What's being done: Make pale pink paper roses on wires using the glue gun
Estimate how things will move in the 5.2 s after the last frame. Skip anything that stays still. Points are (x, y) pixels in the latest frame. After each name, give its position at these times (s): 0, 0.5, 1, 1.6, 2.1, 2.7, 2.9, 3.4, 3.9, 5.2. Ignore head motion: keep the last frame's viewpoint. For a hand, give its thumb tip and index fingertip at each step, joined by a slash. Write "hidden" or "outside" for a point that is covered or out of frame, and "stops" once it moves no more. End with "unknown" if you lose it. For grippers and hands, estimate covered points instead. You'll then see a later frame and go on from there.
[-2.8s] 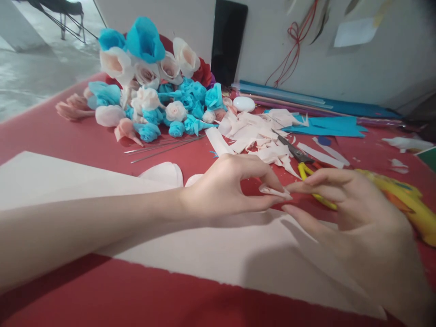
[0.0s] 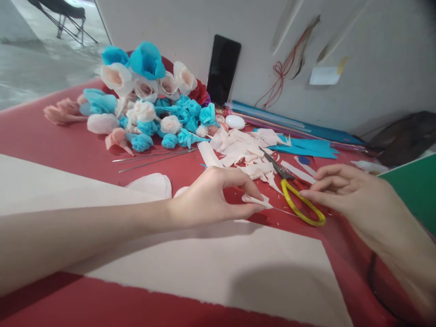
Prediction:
pale pink paper rosebud on wire: (257, 201) (257, 201) (257, 200) (257, 201) (257, 202) (257, 203) (257, 203) (258, 202) (269, 196) (303, 208)
left hand: (260, 209)/(260, 205) (261, 208)/(260, 205) (260, 207)/(259, 204) (261, 209)/(260, 206) (262, 210)/(260, 207) (265, 211)/(260, 209) (265, 211)/(259, 209) (265, 209)/(264, 206) (275, 211)/(278, 174) (309, 234)/(339, 267)
right hand: (300, 192)/(316, 181) (313, 173)/(301, 184) (303, 183)/(304, 183) (305, 177)/(296, 183) (301, 182)/(299, 184) (286, 169)/(285, 168) (282, 202)/(274, 174) (267, 209)/(258, 218) (276, 208)/(266, 217) (300, 231)/(293, 241)

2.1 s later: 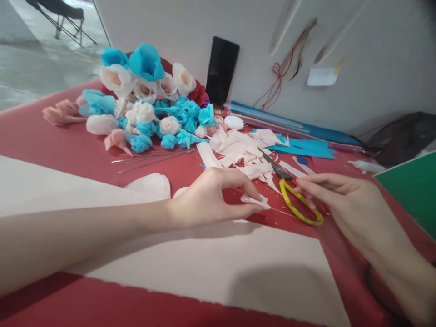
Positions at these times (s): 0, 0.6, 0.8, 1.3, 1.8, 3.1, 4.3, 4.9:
pale pink paper rosebud on wire: (255, 202) (256, 203) (256, 203) (256, 202) (267, 196) (299, 207) (289, 212) (282, 221)
left hand: (260, 210)/(259, 207) (263, 211)/(258, 209) (263, 210)/(257, 209) (263, 209)/(262, 205) (272, 211)/(275, 174) (305, 233)/(333, 264) (283, 235)/(307, 244) (306, 246)/(308, 239)
right hand: (299, 182)/(297, 184) (284, 169)/(283, 168) (280, 201)/(272, 174) (265, 209)/(256, 218) (274, 208)/(264, 217) (297, 230)/(289, 240) (301, 238)/(301, 274) (297, 236)/(296, 250)

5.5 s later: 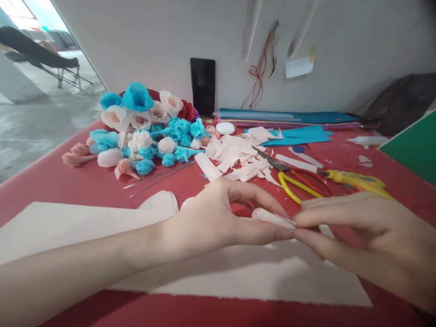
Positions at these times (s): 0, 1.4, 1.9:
pale pink paper rosebud on wire: (273, 219) (266, 224) (261, 226)
left hand: (291, 235)/(287, 229) (280, 231)/(279, 231) (274, 232)/(270, 236)
right hand: (293, 230)/(297, 249) (282, 233)/(292, 245) (278, 231)/(282, 245)

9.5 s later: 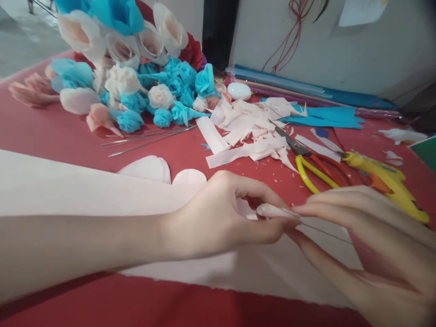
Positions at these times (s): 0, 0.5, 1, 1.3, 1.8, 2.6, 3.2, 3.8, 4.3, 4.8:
pale pink paper rosebud on wire: (277, 212) (275, 211) (281, 210) (280, 210) (283, 212) (285, 207) (284, 219) (311, 244) (432, 187) (383, 196)
left hand: (288, 222)/(291, 223) (292, 222)/(290, 225) (295, 220)/(295, 217) (292, 219)/(292, 217) (292, 221)/(293, 218) (294, 219)/(287, 202) (293, 198)/(291, 207) (290, 158)/(276, 194) (271, 160)/(239, 178) (312, 196)/(308, 200)
right hand: (300, 222)/(296, 217) (301, 227)/(297, 224) (315, 240)/(294, 219) (305, 232)/(304, 205) (316, 235)/(309, 216) (316, 219)/(312, 200) (307, 224)/(299, 209) (340, 247)/(333, 224) (402, 194)/(367, 177) (341, 221)/(315, 179)

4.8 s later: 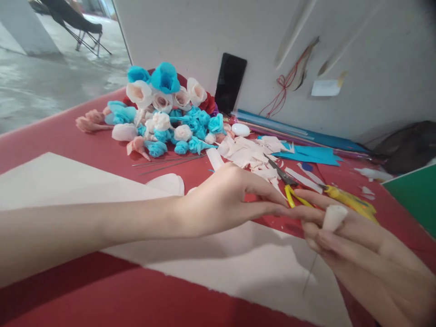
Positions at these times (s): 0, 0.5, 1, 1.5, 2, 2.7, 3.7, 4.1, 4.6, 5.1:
pale pink paper rosebud on wire: (333, 219) (320, 213) (304, 218) (307, 214) (313, 209) (314, 211) (331, 236) (340, 249) (293, 205) (259, 206)
left hand: (287, 215)/(286, 219) (274, 201)/(281, 191) (285, 221)/(287, 226) (270, 185)/(249, 200) (272, 205)/(274, 208) (264, 195)/(265, 202) (265, 170)/(270, 168) (356, 257)/(351, 233) (302, 210)/(312, 199) (200, 192)/(210, 193)
right hand: (310, 236)/(294, 205) (319, 214)/(313, 222) (301, 221)/(286, 205) (304, 222)/(287, 208) (309, 214)/(293, 201) (312, 215)/(295, 205) unknown

